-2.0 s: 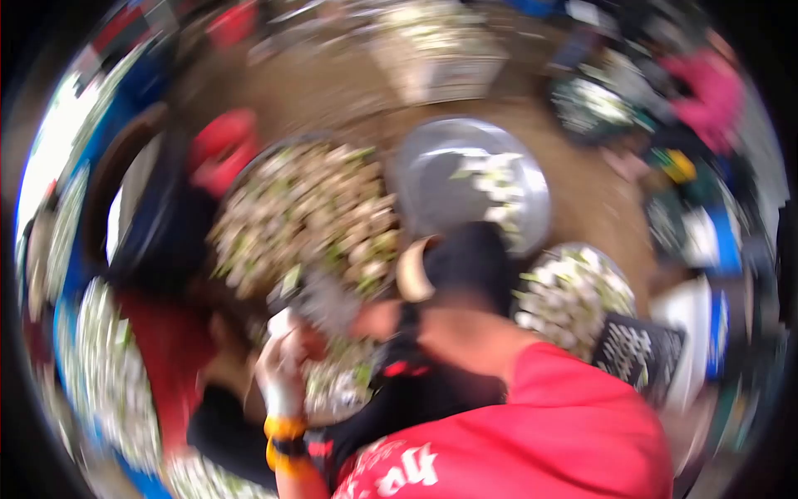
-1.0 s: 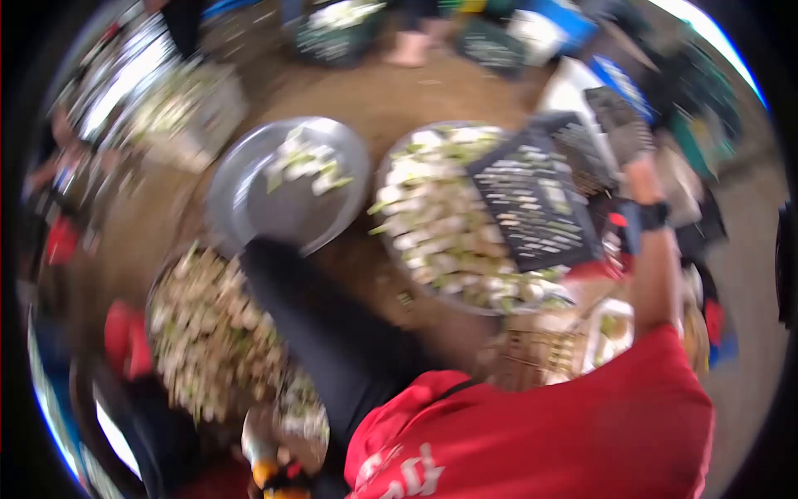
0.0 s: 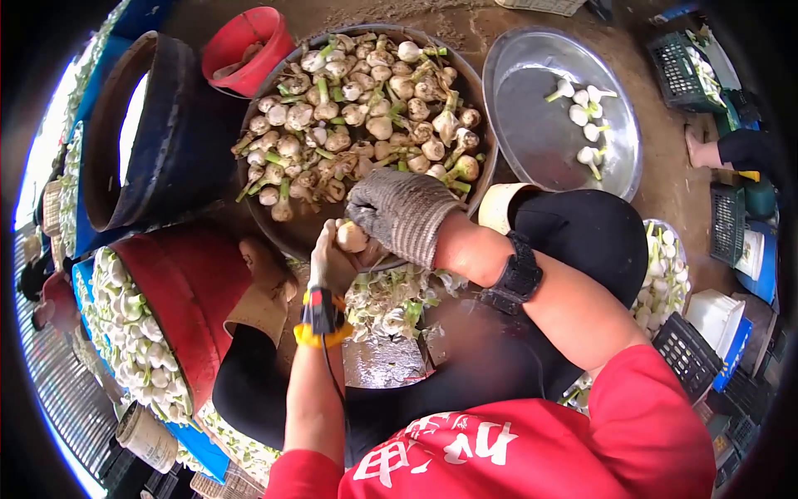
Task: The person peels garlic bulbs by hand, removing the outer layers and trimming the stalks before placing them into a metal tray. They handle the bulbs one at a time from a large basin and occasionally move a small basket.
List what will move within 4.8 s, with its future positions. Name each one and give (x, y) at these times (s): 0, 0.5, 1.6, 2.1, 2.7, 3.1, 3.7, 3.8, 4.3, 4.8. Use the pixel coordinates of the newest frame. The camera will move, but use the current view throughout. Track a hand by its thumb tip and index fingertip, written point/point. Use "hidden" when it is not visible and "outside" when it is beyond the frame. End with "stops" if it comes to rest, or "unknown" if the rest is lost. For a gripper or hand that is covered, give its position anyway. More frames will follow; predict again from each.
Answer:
garlic bulb with green stalk: (353, 236) (341, 307) (395, 361) (379, 290) (529, 89) hidden hidden hidden hidden hidden
garlic bulb with green stalk: hidden hidden hidden hidden hidden hidden (318, 304) (323, 316) (366, 352) (368, 347)
left hand: (335, 220)/(353, 213) (298, 298)/(323, 292) (369, 354)/(387, 327) (366, 374)/(345, 344) (360, 255)/(362, 245) (378, 232)/(382, 227) (276, 310)/(323, 299) (281, 317)/(326, 299) (322, 361)/(372, 309) (329, 363)/(380, 327)
right hand: (358, 215)/(361, 210) (367, 298)/(358, 287) (365, 339)/(377, 306) (407, 269)/(398, 252) (392, 213)/(398, 194) (375, 236)/(377, 230) (356, 292)/(346, 274) (361, 309)/(350, 295) (395, 253)/(400, 246) (366, 300)/(359, 286)

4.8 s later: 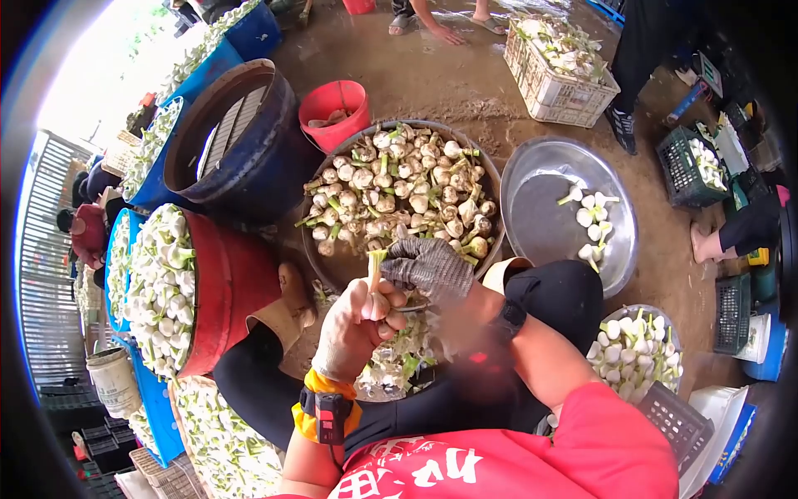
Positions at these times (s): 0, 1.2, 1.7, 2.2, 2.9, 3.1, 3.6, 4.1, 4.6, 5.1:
garlic bulb with green stalk: (375, 301) (374, 301) (362, 287) (366, 305) (380, 320) (379, 323) (395, 326) (381, 318) (365, 315) (362, 296)
left hand: (351, 288)/(387, 292) (339, 268)/(349, 264) (333, 281)/(333, 283) (333, 312)/(339, 314) (361, 330)/(369, 343) (360, 338)/(368, 352) (364, 331)/(370, 344) (318, 322)/(328, 336) (317, 354)/(325, 377) (375, 340)/(372, 310)
right hand: (384, 267)/(382, 265) (367, 279)/(372, 277) (351, 312)/(359, 293) (369, 335)/(351, 306) (392, 339)/(370, 310) (387, 346)/(366, 326) (386, 273)/(369, 283) (383, 321)/(367, 316) (373, 324)/(362, 328) (364, 297)/(359, 277)

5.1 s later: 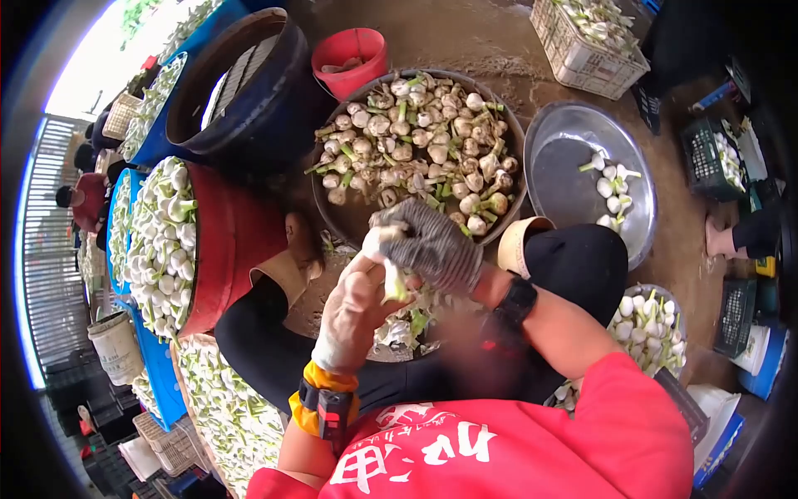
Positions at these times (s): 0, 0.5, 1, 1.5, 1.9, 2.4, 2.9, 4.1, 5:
garlic bulb with green stalk: (382, 245) (378, 246) (185, 313) hidden hidden hidden hidden hidden hidden
garlic bulb with green stalk: hidden hidden hidden hidden (395, 222) (371, 250) (371, 294) (324, 247) (390, 232)
left hand: (394, 294)/(391, 261) (372, 261)/(379, 244) (202, 322)/(188, 307) (385, 222)/(392, 221) (380, 203)/(399, 206) (364, 240)/(365, 238) (350, 257)/(388, 249) (298, 242)/(311, 247) (302, 284)/(322, 270)
right hand: (384, 246)/(378, 223) (389, 240)/(389, 227) (401, 252)/(402, 239) (420, 285)/(427, 273) (407, 231)/(423, 230) (389, 249)/(388, 243) (437, 157)/(436, 165) (383, 316)/(383, 307) (398, 210)/(374, 220)

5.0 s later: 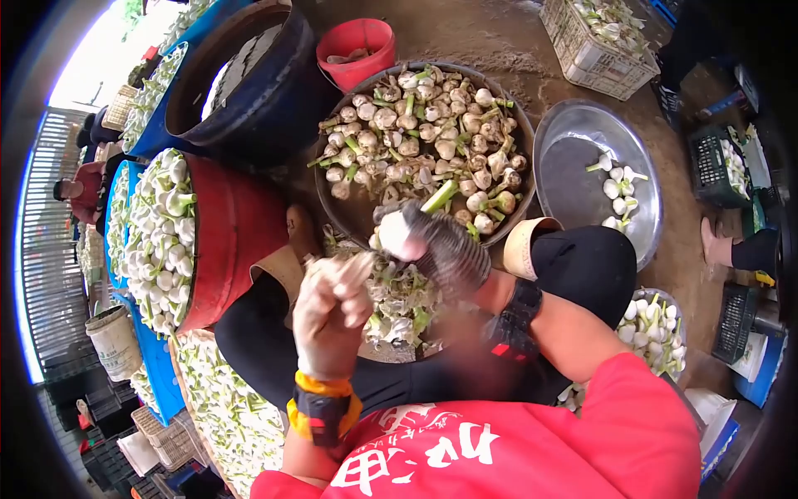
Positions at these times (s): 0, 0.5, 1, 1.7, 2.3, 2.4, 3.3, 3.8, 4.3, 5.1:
garlic bulb with green stalk: (401, 235) (358, 260) (363, 275) (352, 290) hidden hidden hidden hidden hidden hidden
garlic bulb with green stalk: hidden hidden hidden hidden hidden hidden (381, 235) (388, 271) (384, 283) (397, 298)
left hand: (309, 290)/(330, 275) (349, 284)/(364, 260) (368, 292)/(358, 255) (361, 301)/(306, 235) (287, 266)/(291, 256) (389, 247)/(384, 235) (359, 234)/(374, 223) (372, 256)/(391, 240) (378, 284)/(389, 270) (359, 270)/(376, 266)
right hand: (411, 213)/(384, 221) (388, 277)/(379, 226) (384, 264)/(388, 259) (388, 229)/(391, 225) (428, 305)/(424, 294) (435, 309)/(427, 298) (382, 251)/(376, 211) (382, 245)/(377, 234) (384, 259)/(391, 249) (389, 284)/(397, 265)

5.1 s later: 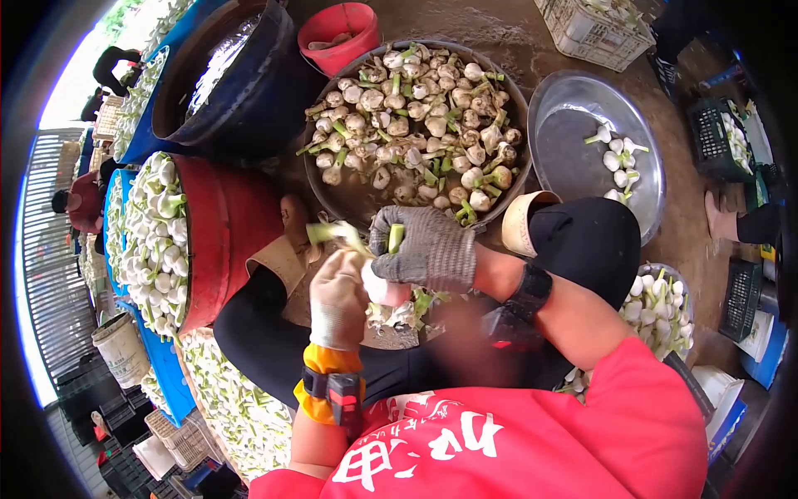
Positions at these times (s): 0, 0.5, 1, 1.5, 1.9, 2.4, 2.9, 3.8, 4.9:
garlic bulb with green stalk: (387, 283) (383, 221) (380, 221) hidden hidden hidden hidden hidden hidden
garlic bulb with green stalk: (332, 176) (332, 176) (332, 176) (332, 176) (347, 186) (370, 201) (360, 220) (382, 273) (438, 189)
left hand: (346, 257)/(364, 251) (373, 275)/(350, 242) (400, 268)/(382, 225) (162, 322)/(166, 322) (357, 168)/(348, 168) (355, 184)/(373, 180) (324, 207)/(359, 202) (375, 258)/(391, 262) (389, 278)/(371, 252)
right hand: (375, 270)/(384, 249) (404, 209)/(406, 197) (380, 213)/(381, 203) (385, 243)/(388, 237) (392, 228)/(392, 228) (396, 207)/(401, 210) (387, 212)/(387, 207) (359, 237)/(375, 233) (450, 148)/(441, 147)

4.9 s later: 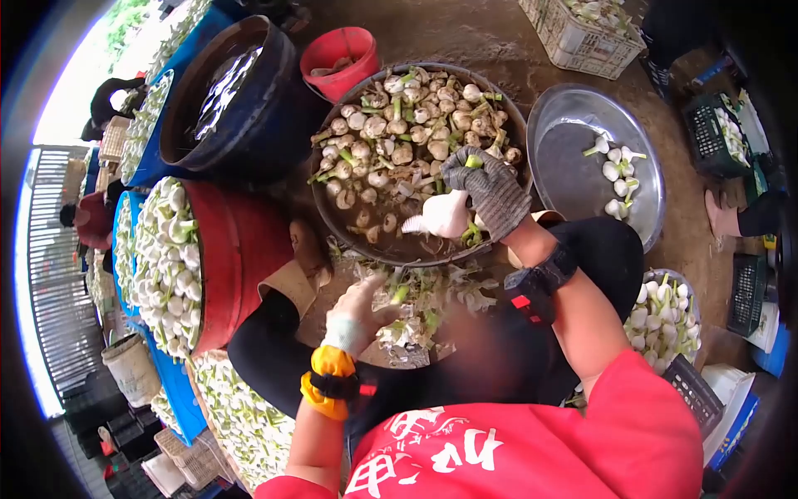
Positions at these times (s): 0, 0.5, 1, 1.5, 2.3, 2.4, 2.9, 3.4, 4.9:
garlic bulb with green stalk: (444, 215) (527, 148) hidden hidden hidden hidden hidden hidden hidden
garlic bulb with green stalk: hidden hidden hidden (387, 223) (378, 256) (376, 271) (373, 277) (386, 305) (422, 247)
left hand: (400, 301)/(382, 276) (418, 319)/(421, 306) (393, 244)/(382, 240) (405, 243)/(385, 203) (406, 286)/(383, 228) (402, 300)/(378, 239) (383, 272)/(380, 264) (394, 298)/(383, 301) (377, 287)/(354, 251)
right hand: (454, 175)/(445, 175) (502, 148)/(507, 136) (424, 211)/(430, 202) (409, 205)/(412, 201) (438, 192)/(445, 192) (497, 127)/(502, 132) (394, 257)/(387, 235) (393, 268)/(384, 264) (487, 211)/(469, 193)

